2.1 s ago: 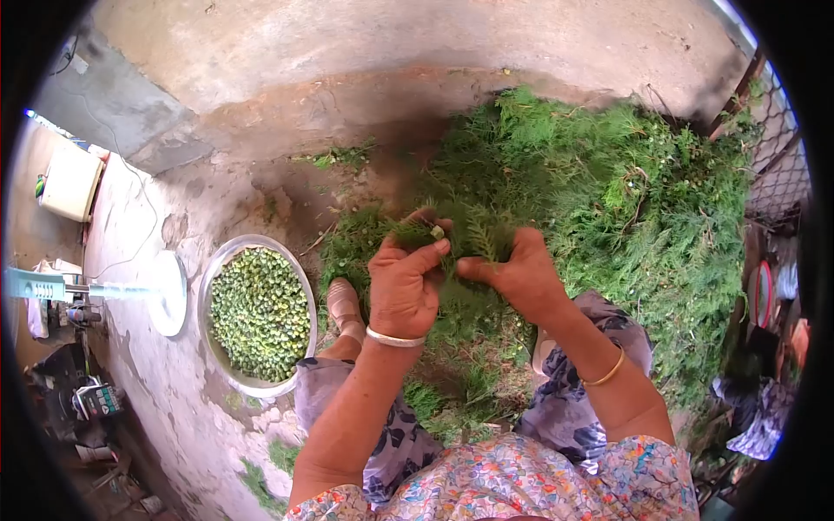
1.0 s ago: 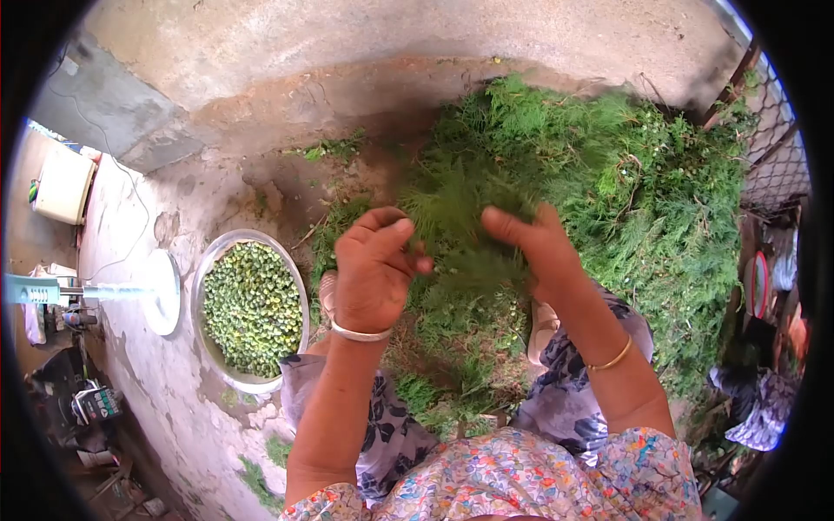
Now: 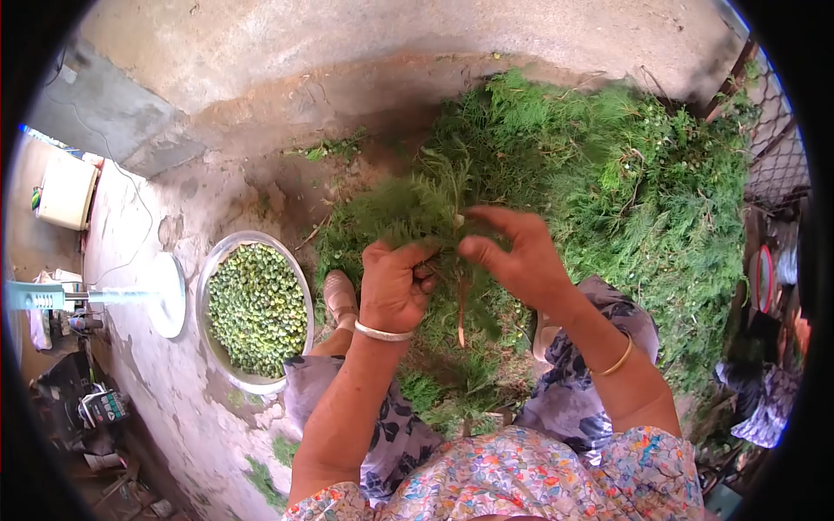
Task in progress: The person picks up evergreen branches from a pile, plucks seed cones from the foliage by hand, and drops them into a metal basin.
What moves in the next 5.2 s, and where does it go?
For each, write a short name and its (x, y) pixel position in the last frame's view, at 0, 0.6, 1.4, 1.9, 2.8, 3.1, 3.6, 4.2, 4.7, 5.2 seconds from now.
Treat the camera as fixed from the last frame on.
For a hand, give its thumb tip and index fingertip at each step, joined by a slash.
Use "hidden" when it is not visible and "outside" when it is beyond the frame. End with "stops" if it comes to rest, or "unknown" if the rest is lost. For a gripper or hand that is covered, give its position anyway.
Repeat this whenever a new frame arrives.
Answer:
large evergreen branch: (437, 228) (452, 208) (434, 248) (455, 246) (491, 207) (495, 205) (496, 192) (467, 224) (472, 209) (474, 214)
handful of green seed cones: hidden hidden hidden hidden hidden (442, 270) (412, 273) (433, 275) (444, 284) (432, 273)
left hand: (435, 240)/(432, 231) (450, 252)/(437, 232) (439, 253)/(439, 246) (361, 243)/(366, 236) (473, 280)/(472, 268) (459, 274)/(455, 265) (402, 248)/(421, 240) (441, 258)/(456, 248) (456, 261)/(463, 266) (433, 244)/(445, 248)
right hand: (467, 237)/(469, 214) (495, 214)/(477, 210) (478, 268)/(454, 249) (506, 237)/(497, 244) (543, 211)/(527, 223) (551, 202)/(535, 214) (558, 179)/(542, 193) (466, 256)/(461, 256) (476, 243)/(475, 230) (465, 257)/(466, 243)

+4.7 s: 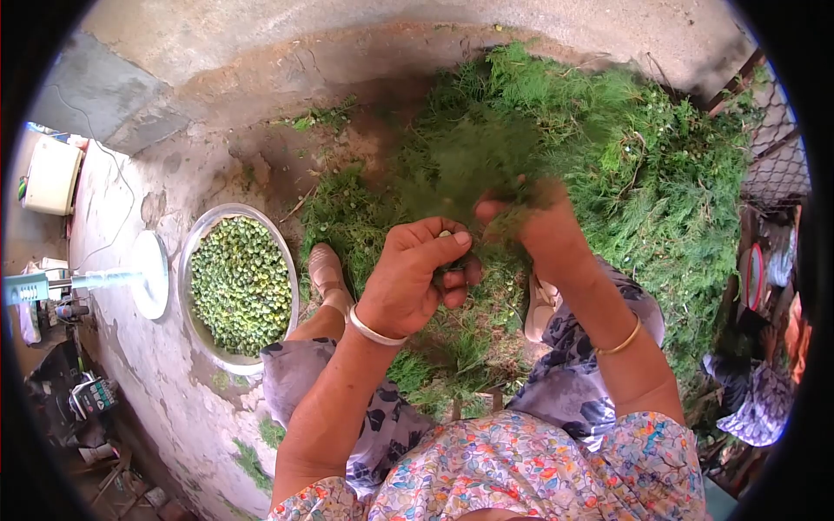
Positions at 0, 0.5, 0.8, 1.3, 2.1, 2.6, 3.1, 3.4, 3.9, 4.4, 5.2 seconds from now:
large evergreen branch: (480, 176) (481, 181) (484, 176) (484, 182) (461, 206) (404, 264) (435, 284) (431, 280) (434, 244) (480, 206) (463, 201)
handful of green seed cones: (446, 258) (433, 245) (421, 239) (421, 244) hidden hidden hidden hidden hidden hidden hidden
left hand: (460, 232)/(468, 238) (435, 213)/(448, 218) (426, 206)/(434, 217) (426, 210)/(426, 213) (364, 286)/(365, 282) (371, 326)/(393, 302) (400, 332)/(425, 328) (396, 326)/(419, 300) (423, 320)/(431, 269) (460, 264)/(459, 226) (369, 224)/(351, 204)
right hand: (483, 213)/(481, 199) (471, 228)/(470, 213) (491, 208)/(488, 203) (480, 198)/(485, 191) (445, 245)/(441, 225) (632, 402)/(635, 338) (689, 337)/(678, 317) (633, 359)/(607, 331) (624, 291)/(618, 257) (466, 199)/(453, 211) (480, 181)/(482, 179)

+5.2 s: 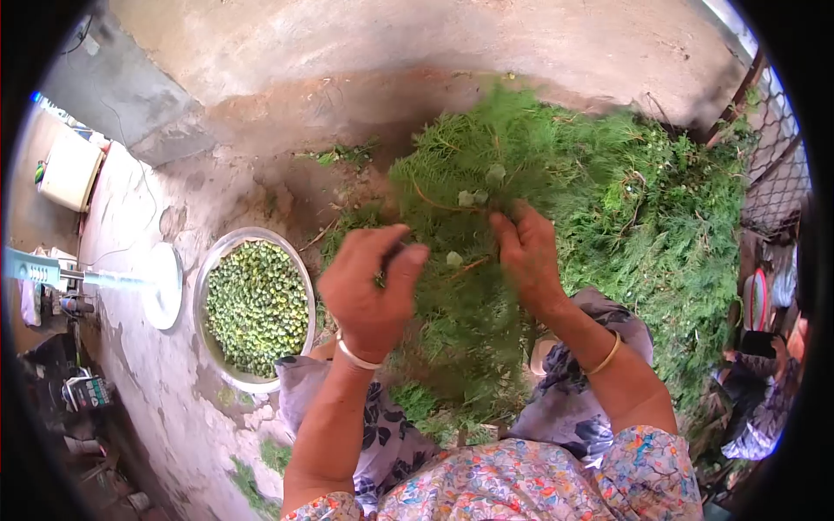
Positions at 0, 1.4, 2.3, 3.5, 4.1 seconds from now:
large evergreen branch: (480, 234) (455, 250) (462, 262) (442, 250) (508, 243)
handful of green seed cones: (394, 254) hidden hidden hidden (331, 256)
left hand: (406, 246)/(391, 229) (459, 258)/(426, 246) (449, 255)/(442, 253) (455, 279)/(453, 259) (324, 233)/(329, 234)
right hand: (495, 217)/(496, 216) (476, 232)/(475, 246) (481, 249)/(478, 249) (495, 278)/(491, 269) (530, 210)/(521, 227)

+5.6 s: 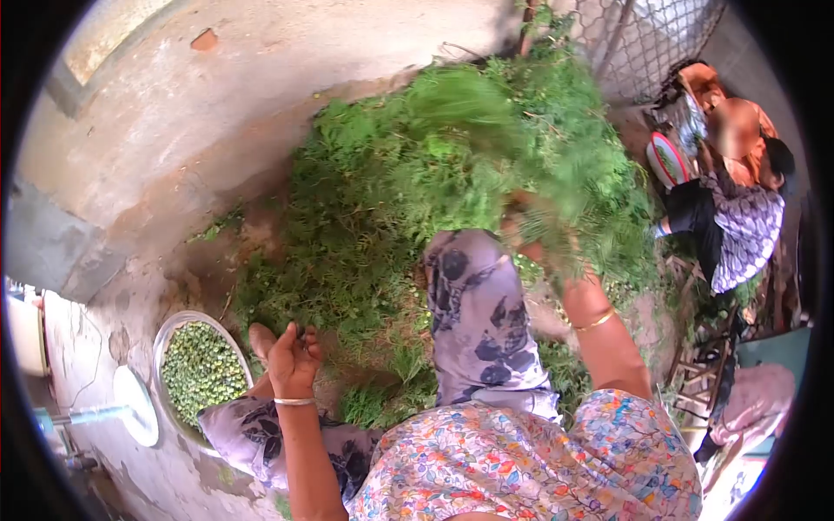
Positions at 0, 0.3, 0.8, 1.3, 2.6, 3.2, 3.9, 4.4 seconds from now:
large evergreen branch: (528, 176) (645, 343) hidden hidden hidden hidden hidden hidden
forked evergreen branch: hidden hidden hidden (341, 207) (353, 216) (256, 223) (261, 251) (289, 258)
left hand: (289, 324)/(297, 327) (334, 347)/(338, 351) (352, 338)/(356, 339) (375, 282)/(368, 267) (336, 256)/(337, 247) (258, 249)/(273, 241) (221, 252)/(235, 249) (228, 253)/(239, 253)
right hand: (535, 206)/(522, 210) (651, 368)/(650, 366) (543, 210)/(539, 218) (388, 175)/(393, 181) (379, 178)/(379, 184) (309, 251)/(310, 252) (271, 308)/(270, 296) (260, 325)/(267, 305)

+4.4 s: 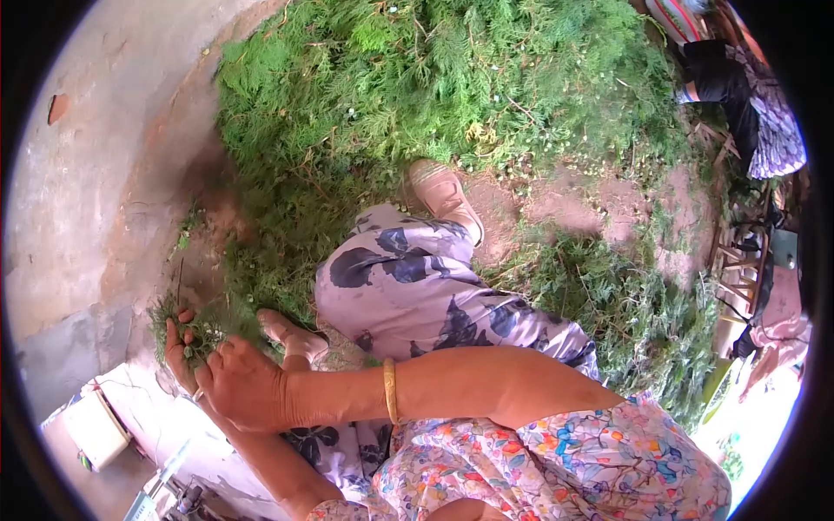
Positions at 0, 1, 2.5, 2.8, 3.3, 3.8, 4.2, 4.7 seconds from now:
forked evergreen branch: (198, 339) (178, 379) (172, 371) (169, 377) (163, 380) (164, 363) (210, 356) (189, 292)
handful of green seed cones: hidden (196, 322) (211, 345) (238, 353) (222, 364) (239, 340) (227, 301) (275, 252)
left hand: (168, 317)/(178, 308) (149, 321)/(162, 309) (171, 303)/(175, 299) (183, 298)/(183, 295) (166, 307)/(169, 302) (162, 303)/(165, 303) (156, 325)/(165, 310) (231, 305)/(219, 298)
right hand: (226, 395)/(221, 374) (194, 321)/(191, 317) (210, 363)/(206, 353) (234, 357)/(227, 350) (210, 360)/(219, 364) (227, 353)/(233, 341) (207, 275)/(205, 293) (240, 222)/(247, 240)

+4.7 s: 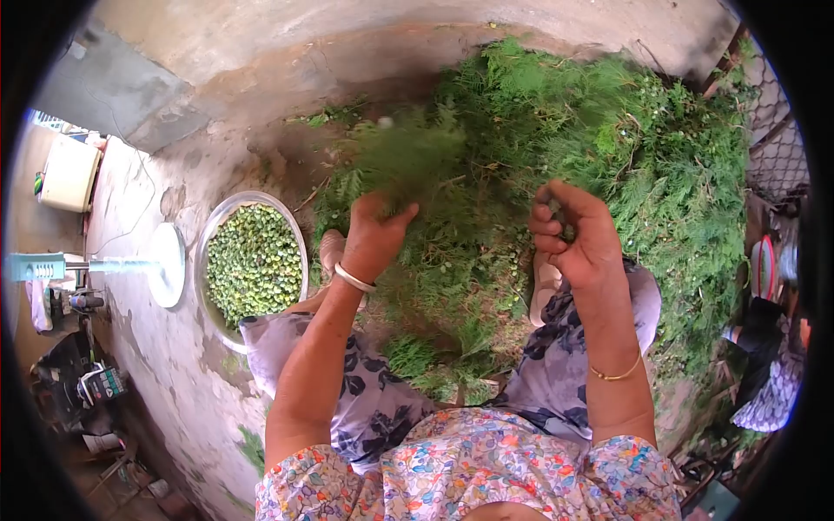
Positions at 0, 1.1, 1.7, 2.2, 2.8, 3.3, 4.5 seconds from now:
forked evergreen branch: (401, 163) (461, 255) (443, 319) (433, 352) stops
small evergreen sprig: hidden hidden hidden (433, 235) (455, 243) (439, 188) (408, 173)
handful of green seed cones: (560, 220) hidden (630, 220) (603, 231) (576, 232) (506, 221) (507, 217)
left hand: (408, 208)/(398, 193) (446, 274)/(469, 258) (444, 346)/(466, 331) (421, 258)/(425, 248) (434, 236)/(433, 230) (428, 212)/(421, 207) (381, 179)/(382, 173)
right hand: (557, 182)/(549, 195) (513, 217)/(511, 231) (625, 171)/(614, 186) (594, 188)/(583, 208) (567, 195)/(562, 208) (482, 219)/(484, 216) (502, 191)/(495, 196)

